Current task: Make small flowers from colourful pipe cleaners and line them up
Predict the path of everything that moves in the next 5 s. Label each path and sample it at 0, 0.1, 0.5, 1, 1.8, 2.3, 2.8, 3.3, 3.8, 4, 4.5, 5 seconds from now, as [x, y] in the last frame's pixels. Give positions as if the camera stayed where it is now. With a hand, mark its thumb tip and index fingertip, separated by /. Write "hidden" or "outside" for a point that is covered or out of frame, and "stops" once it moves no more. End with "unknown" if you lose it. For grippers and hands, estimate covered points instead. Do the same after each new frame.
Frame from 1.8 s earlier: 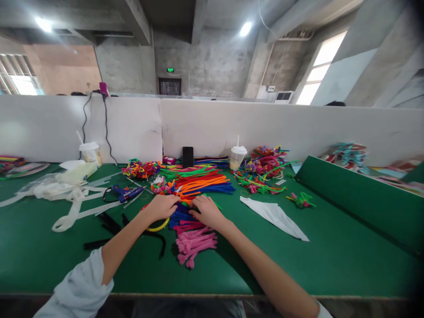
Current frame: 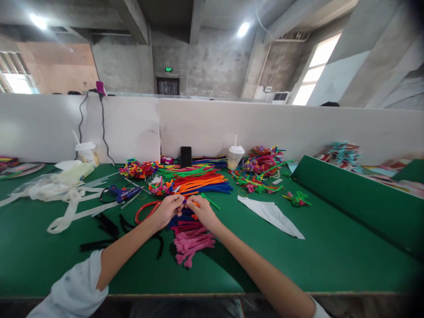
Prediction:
left hand: [186, 198]/[182, 205] [186, 198]/[182, 205] [177, 203]/[177, 205] [178, 203]/[180, 205] [177, 214]/[179, 212] [179, 201]/[179, 204] [183, 203]/[181, 206] [186, 204]/[182, 207] [184, 200]/[182, 203] [185, 200]/[182, 205] [185, 198]/[182, 205] [180, 212]/[180, 216]
right hand: [186, 201]/[186, 208] [186, 201]/[186, 208] [193, 195]/[193, 201] [189, 201]/[187, 204] [188, 204]/[187, 209] [187, 203]/[186, 208] [187, 204]/[185, 208] [187, 204]/[185, 208] [187, 201]/[184, 203] [187, 202]/[184, 203] [190, 200]/[187, 204] [189, 201]/[188, 206]

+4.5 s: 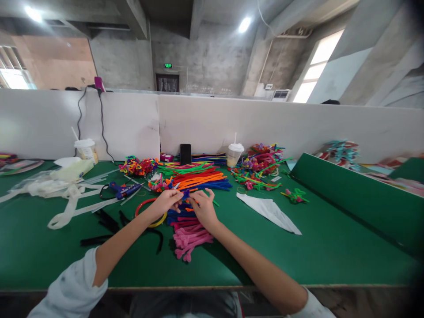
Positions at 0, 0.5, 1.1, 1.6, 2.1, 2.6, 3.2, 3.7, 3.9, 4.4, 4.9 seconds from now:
left hand: [185, 194]/[182, 202] [179, 208]/[180, 212] [184, 198]/[182, 200] [186, 201]/[181, 203] unknown

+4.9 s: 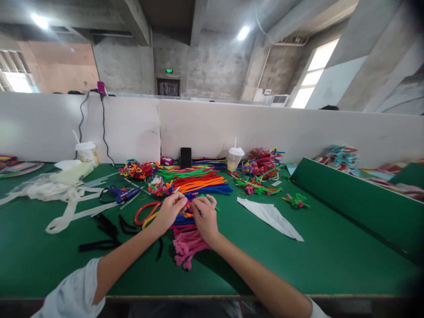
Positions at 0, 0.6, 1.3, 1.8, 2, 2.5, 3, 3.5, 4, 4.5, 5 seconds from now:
left hand: [190, 198]/[186, 205] [188, 197]/[186, 201] [185, 196]/[184, 201] [189, 199]/[187, 201] [189, 200]/[187, 201] [184, 201]/[182, 203] [184, 205]/[183, 207] [184, 197]/[187, 197] [184, 202]/[187, 202] [187, 197]/[184, 203] [186, 199]/[185, 203]
right hand: [191, 201]/[187, 207] [191, 201]/[188, 207] [190, 201]/[189, 204] [190, 203]/[188, 206] [190, 203]/[188, 205] [184, 203]/[181, 205] [185, 206]/[180, 216] [186, 202]/[186, 216] [185, 207]/[183, 217] [185, 204]/[183, 214] [185, 205]/[183, 213]

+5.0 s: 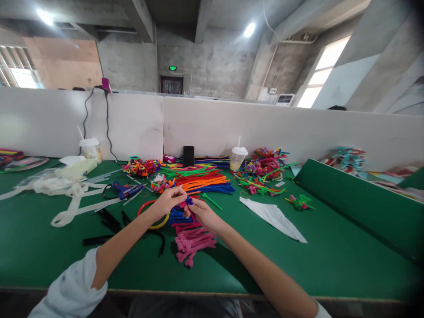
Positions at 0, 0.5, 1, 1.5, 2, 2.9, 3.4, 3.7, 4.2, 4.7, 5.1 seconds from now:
blue, magenta and orange pipe cleaner flower: [187, 203] [192, 195] [198, 190] [195, 194] [191, 197] [196, 193] [192, 197] [191, 197] [193, 197] stops
light pink pipe cleaner: hidden hidden [191, 234] [194, 212] [187, 202] [192, 202] [189, 207] [190, 210] stops
left hand: [189, 196]/[188, 200] [184, 196]/[183, 202] [187, 245]/[188, 242] [186, 207]/[185, 209] [186, 204]/[183, 207] [189, 202]/[189, 200] [187, 200]/[188, 202] [186, 201]/[185, 202] [188, 201]/[189, 197] [188, 203]/[190, 200] [191, 210]/[198, 193]
right hand: [188, 203]/[186, 210] [194, 195]/[193, 202] [199, 190]/[197, 197] [196, 195]/[196, 204] [192, 198]/[189, 208] [198, 192]/[195, 200] [192, 197]/[191, 205] stops

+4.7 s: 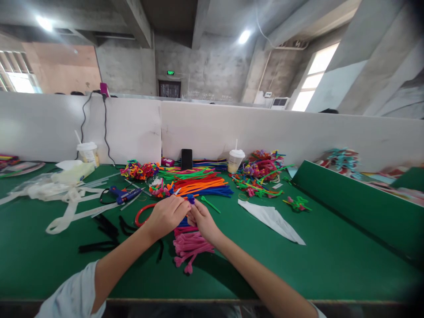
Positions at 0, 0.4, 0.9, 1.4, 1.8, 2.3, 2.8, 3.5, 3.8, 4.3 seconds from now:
left hand: [186, 208]/[188, 204] [189, 215]/[195, 197] [188, 213]/[196, 197] [183, 210]/[192, 200] [184, 212]/[194, 201] [179, 197]/[182, 191] [183, 197]/[186, 197] [186, 203]/[184, 204] [186, 203]/[185, 203] [182, 195]/[181, 206]
right hand: [189, 204]/[189, 210] [189, 204]/[188, 211] [188, 205]/[187, 212] [190, 202]/[188, 215] [190, 203]/[187, 213] [190, 203]/[189, 212] [189, 205]/[188, 214] [186, 209]/[187, 218] [186, 209]/[185, 219] [189, 207]/[188, 214]

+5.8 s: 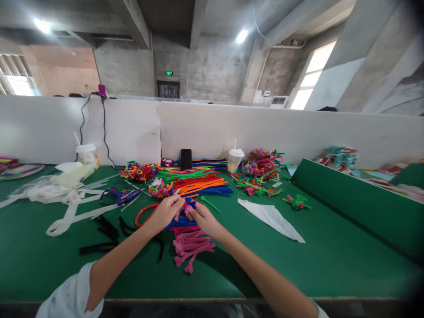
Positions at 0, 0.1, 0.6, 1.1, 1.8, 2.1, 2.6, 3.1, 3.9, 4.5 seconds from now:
blue, magenta and orange pipe cleaner flower: [189, 205] [190, 205] [195, 204] [193, 204] [194, 200] [195, 200] [198, 199] [203, 191] [204, 193] [199, 195]
light pink pipe cleaner: [189, 210] [189, 210] hidden hidden hidden hidden [196, 201] [203, 195] [203, 196] [199, 197]
left hand: [185, 199]/[180, 210] [184, 198]/[181, 208] [191, 214]/[199, 195] [189, 211]/[194, 206] [183, 213]/[195, 202] [183, 213]/[197, 204] [176, 201]/[186, 193] [188, 218]/[186, 221] [157, 225]/[159, 226] [127, 225]/[129, 225]
right hand: [188, 206]/[189, 216] [189, 205]/[190, 216] [189, 206]/[191, 214] [190, 206]/[191, 216] [193, 203]/[193, 212] [193, 203]/[194, 212] [194, 199]/[197, 208] [202, 190]/[206, 201] [201, 190]/[205, 200] [198, 193]/[201, 202]

